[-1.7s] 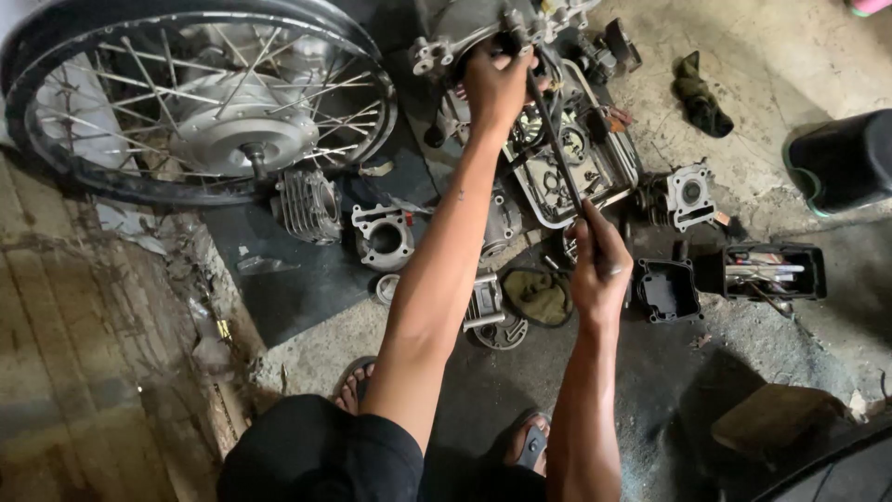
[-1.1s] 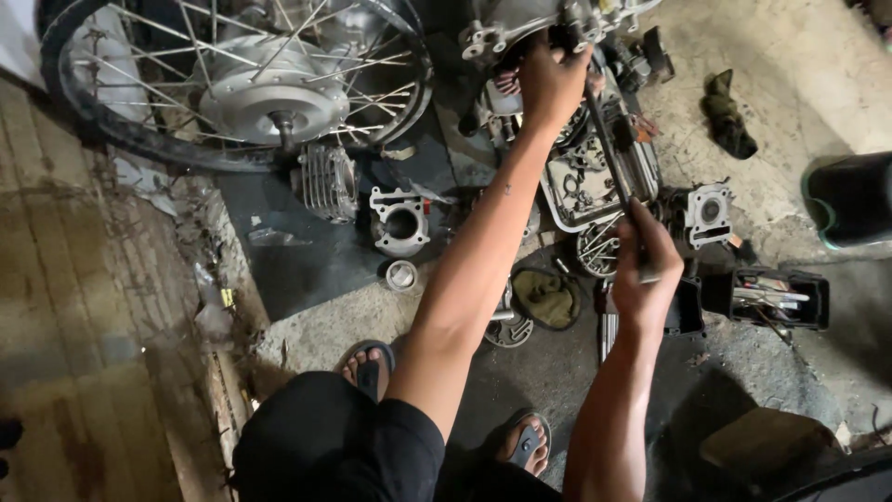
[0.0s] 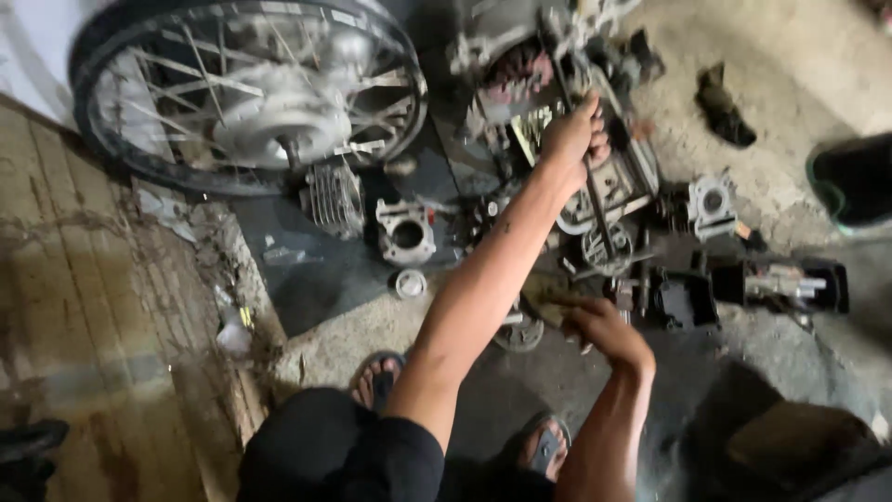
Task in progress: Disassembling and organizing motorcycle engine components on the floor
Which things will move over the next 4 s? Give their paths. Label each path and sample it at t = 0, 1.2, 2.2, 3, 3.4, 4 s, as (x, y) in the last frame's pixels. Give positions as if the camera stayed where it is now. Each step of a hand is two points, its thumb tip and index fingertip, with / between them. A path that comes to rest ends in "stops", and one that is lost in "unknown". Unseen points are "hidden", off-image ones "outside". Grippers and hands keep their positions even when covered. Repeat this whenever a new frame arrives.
T-handle socket wrench: (587, 174) (615, 208) (708, 338) (613, 239) (629, 239) (620, 251)
left hand: (592, 92)/(597, 111) (580, 78)/(551, 57) (604, 266)/(605, 252) (506, 70)/(508, 58) (493, 32)/(503, 48) (493, 35)/(504, 31)
right hand: (572, 316)/(555, 305) (657, 283)/(646, 280) (789, 378)/(776, 375) (681, 293)/(664, 279) (703, 303)/(686, 289) (691, 302)/(674, 291)

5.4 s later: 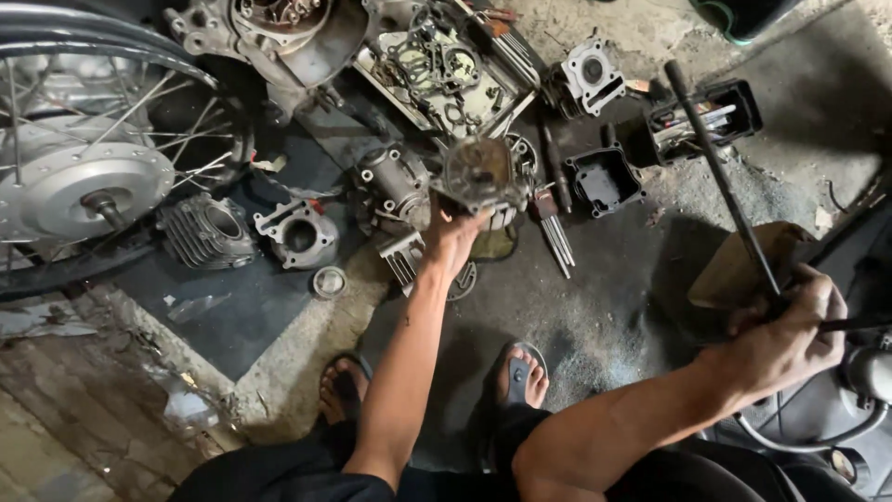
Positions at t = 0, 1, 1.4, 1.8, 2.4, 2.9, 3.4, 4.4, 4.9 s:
T-handle socket wrench: (732, 206) (621, 212) (618, 207) (586, 197) (534, 177) (429, 150) (395, 121) (391, 133) (378, 133)
stator coil with metal mounting plate: (481, 174) (513, 251) (514, 254) (509, 262) (492, 266) stops
left hand: (479, 225)/(462, 161) (500, 265)/(505, 264) (502, 267)/(496, 256) (501, 263)/(479, 274) (480, 181)/(492, 184) (376, 75)/(373, 82) (360, 69)/(360, 80) (362, 87)/(357, 89) (346, 87)/(342, 88)
right hand: (831, 281)/(799, 269) (719, 233)/(708, 226) (704, 224)/(694, 216) (673, 213)/(660, 205) (616, 194)/(606, 187) (463, 176)/(454, 167) (429, 169)/(423, 157) (422, 174)/(415, 161) (412, 175)/(406, 161)

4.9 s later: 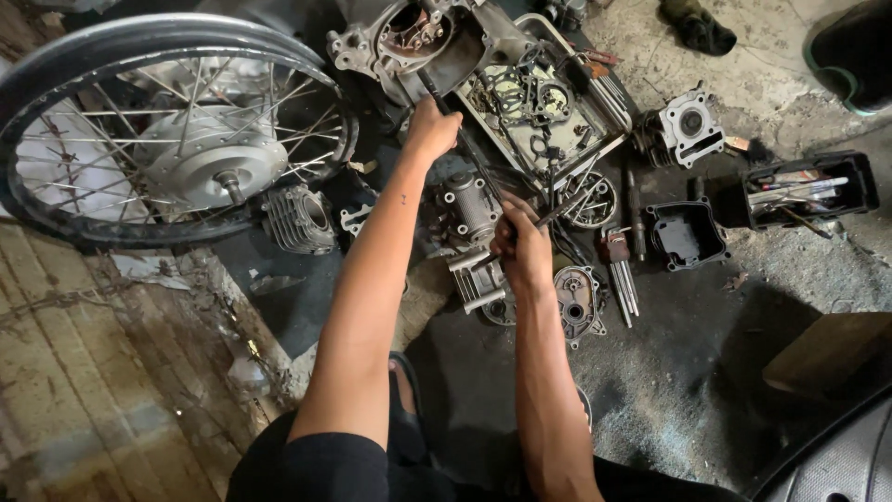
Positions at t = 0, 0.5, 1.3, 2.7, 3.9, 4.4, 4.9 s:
T-handle socket wrench: (478, 163) (471, 164) (464, 168) (457, 159) (461, 172) (465, 168) (470, 164)
left hand: (456, 119)/(451, 119) (445, 123)/(437, 119) (452, 129)/(429, 107) (566, 210)/(550, 212) (467, 159)/(481, 178) (467, 153)/(484, 169) (480, 136)/(483, 152)
right hand: (506, 205)/(501, 191) (505, 204)/(500, 195) (497, 199)/(495, 202) (481, 220)/(488, 201) (534, 230)/(538, 237) (531, 218)/(528, 212) (509, 265)/(520, 230)

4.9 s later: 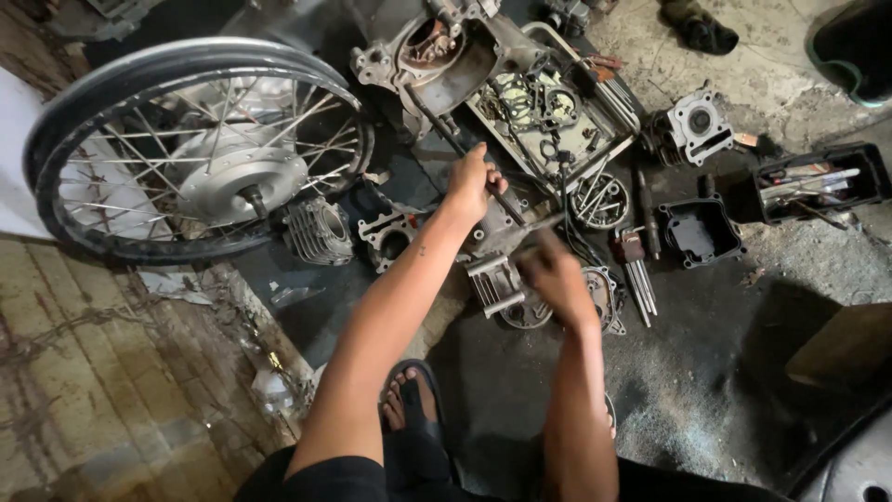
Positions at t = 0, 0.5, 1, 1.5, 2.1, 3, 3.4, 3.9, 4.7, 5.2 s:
T-handle socket wrench: (471, 167) (477, 171) (474, 165) (477, 166) (478, 164) (470, 165) (475, 174) (487, 179) (483, 175) (475, 174)
left hand: (480, 140)/(484, 155) (486, 149)/(486, 161) (504, 157)/(496, 167) (501, 147)/(497, 161) (497, 139)/(494, 150) (467, 142)/(480, 158) (471, 147)/(487, 162) (495, 160)/(495, 173) (491, 145)/(491, 159) (484, 144)/(482, 159)
right hand: (512, 263)/(522, 229) (506, 260)/(502, 225) (506, 257)/(493, 243) (535, 253)/(531, 210) (526, 260)/(525, 234) (512, 251)/(526, 213) (515, 237)/(529, 212) (530, 227)/(582, 205) (523, 265)/(515, 250) (519, 264)/(504, 237)

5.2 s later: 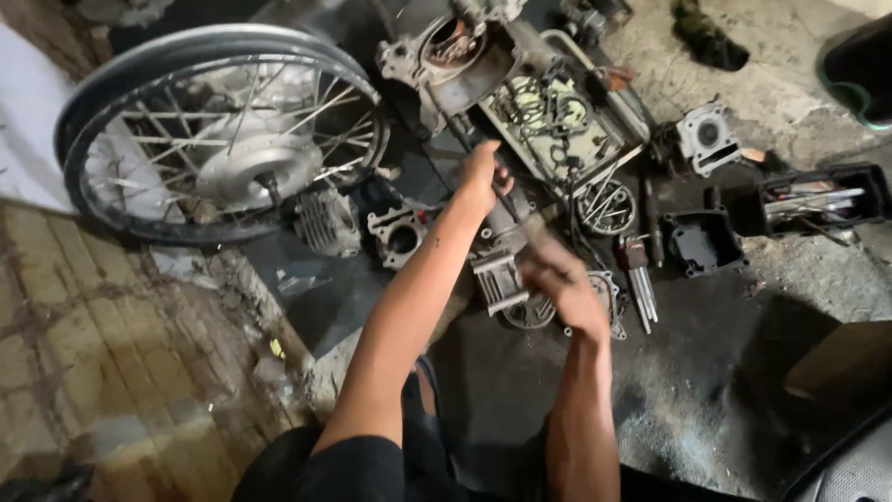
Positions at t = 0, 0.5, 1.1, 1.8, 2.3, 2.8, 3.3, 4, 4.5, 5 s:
left hand: (495, 142)/(493, 156) (495, 134)/(493, 152) (491, 129)/(490, 147) (481, 136)/(485, 148) (466, 134)/(482, 144) (507, 152)/(510, 163) (505, 151)/(507, 159) (502, 134)/(501, 153) (503, 132)/(499, 149) (505, 127)/(502, 143)
right hand: (526, 259)/(512, 232) (520, 276)/(515, 270) (506, 283)/(487, 259) (530, 259)/(528, 245) (549, 238)/(577, 235) (546, 223)/(561, 202) (544, 256)/(531, 234) (552, 245)/(553, 195) (519, 286)/(502, 259) (551, 256)/(555, 216)

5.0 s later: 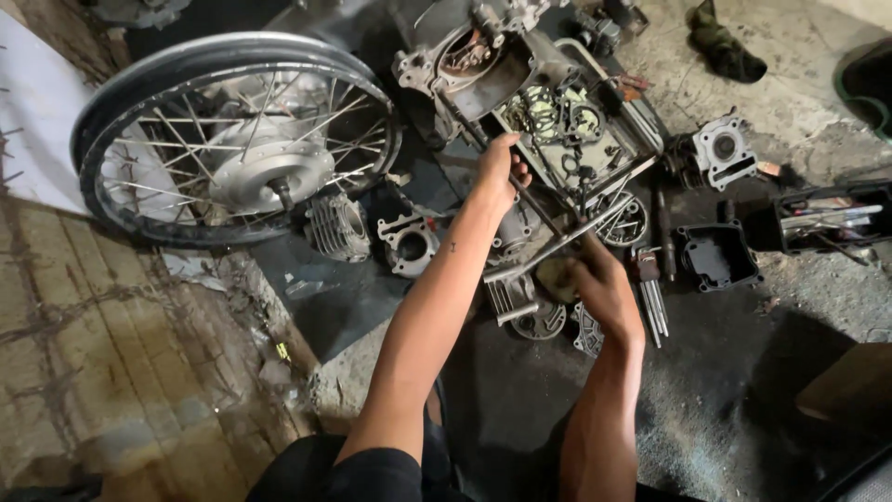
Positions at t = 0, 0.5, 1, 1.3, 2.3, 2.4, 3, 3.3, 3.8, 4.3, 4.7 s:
T-handle socket wrench: (513, 180) (518, 187) (605, 220) (622, 204) (642, 212) (645, 212) (689, 209) (699, 221) (639, 222) (513, 189) (472, 174)
long metal bolt: hidden hidden hidden hidden (429, 97) (432, 98) (593, 185) (607, 206) hidden hidden hidden
left hand: (517, 134)/(514, 150) (505, 142)/(516, 159) (585, 170)/(556, 194) (463, 123)/(454, 104) (457, 136)/(454, 115) (459, 125)/(456, 116) (571, 223)/(586, 210) (598, 227)/(610, 217) (604, 178)/(601, 185) (466, 114)/(467, 125) (447, 111)/(449, 115)
right hand: (562, 266)/(567, 226) (588, 239)/(560, 266) (671, 251)/(654, 258) (687, 264)/(677, 245) (701, 268)/(693, 257) (706, 270)/(697, 260) (749, 284)/(741, 271) (758, 288)/(750, 276) (705, 266)/(698, 256) (549, 225)/(533, 240) (509, 209)/(499, 218)

